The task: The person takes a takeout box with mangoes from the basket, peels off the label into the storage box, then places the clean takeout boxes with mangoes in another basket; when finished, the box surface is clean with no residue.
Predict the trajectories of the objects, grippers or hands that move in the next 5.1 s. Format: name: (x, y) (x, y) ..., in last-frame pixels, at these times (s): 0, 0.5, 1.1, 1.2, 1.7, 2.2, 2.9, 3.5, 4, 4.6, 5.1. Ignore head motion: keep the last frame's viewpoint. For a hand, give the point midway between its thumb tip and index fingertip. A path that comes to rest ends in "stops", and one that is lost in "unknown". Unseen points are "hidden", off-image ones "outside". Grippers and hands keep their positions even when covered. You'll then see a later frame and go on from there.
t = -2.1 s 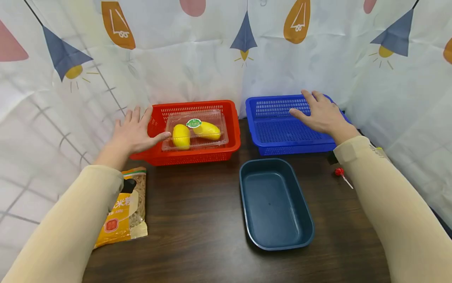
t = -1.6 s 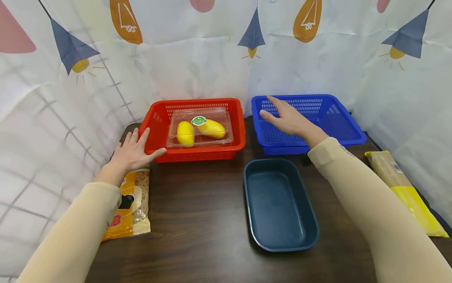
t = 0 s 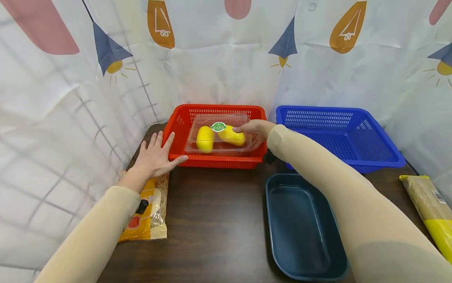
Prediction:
clear plastic takeout box with two mangoes: (220, 135) (214, 131) (217, 132) (217, 132) (220, 128) (221, 134) (210, 210) (213, 214) (215, 214) stops
round green and white label sticker: (218, 127) (213, 123) (213, 124) (213, 124) (218, 117) (219, 122) (206, 201) (212, 206) stops
right hand: (232, 131) (227, 126) (229, 121) (230, 120) (237, 116) (245, 127) (228, 210) (237, 212) (237, 209) (240, 214) (228, 205)

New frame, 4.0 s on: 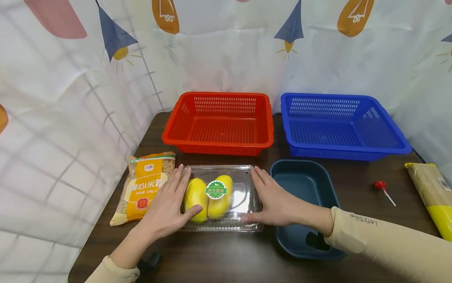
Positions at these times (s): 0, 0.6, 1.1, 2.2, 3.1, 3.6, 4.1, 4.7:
right hand: (240, 193) (243, 198) (232, 189) (206, 198) (207, 197) (207, 198) (203, 195) (202, 193)

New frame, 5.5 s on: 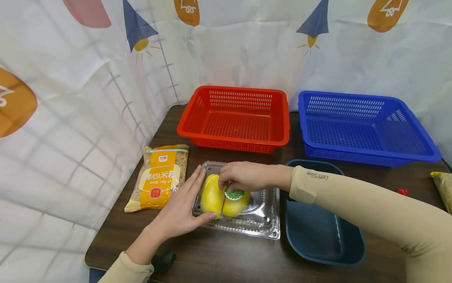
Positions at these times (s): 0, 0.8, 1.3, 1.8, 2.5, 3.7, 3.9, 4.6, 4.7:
round green and white label sticker: (234, 191) (234, 188) (237, 193) (238, 194) (238, 195) (252, 175) (271, 172) (322, 196) (321, 197)
left hand: (203, 193) (202, 191) (203, 191) (203, 184) (209, 189) (199, 183) stops
right hand: (218, 194) (221, 188) (224, 193) (224, 193) (225, 193) (244, 170) (268, 167) (315, 194) (315, 196)

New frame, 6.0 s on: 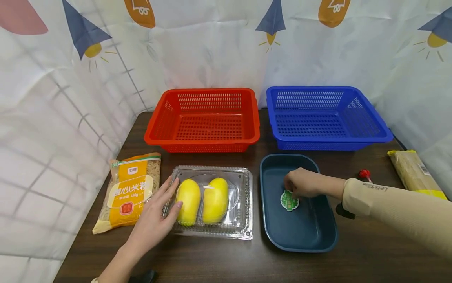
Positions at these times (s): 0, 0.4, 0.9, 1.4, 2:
clear plastic takeout box with two mangoes: (210, 201) (210, 201) (209, 200) (206, 200) (219, 168)
right hand: (284, 199) (285, 200) (246, 186) (226, 191) (251, 153)

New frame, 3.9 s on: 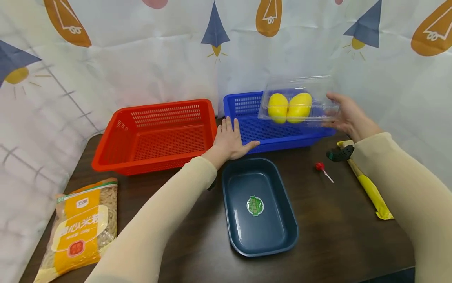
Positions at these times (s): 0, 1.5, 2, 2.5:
clear plastic takeout box with two mangoes: (299, 102) (271, 120) hidden hidden
right hand: (325, 91) (293, 114) unknown

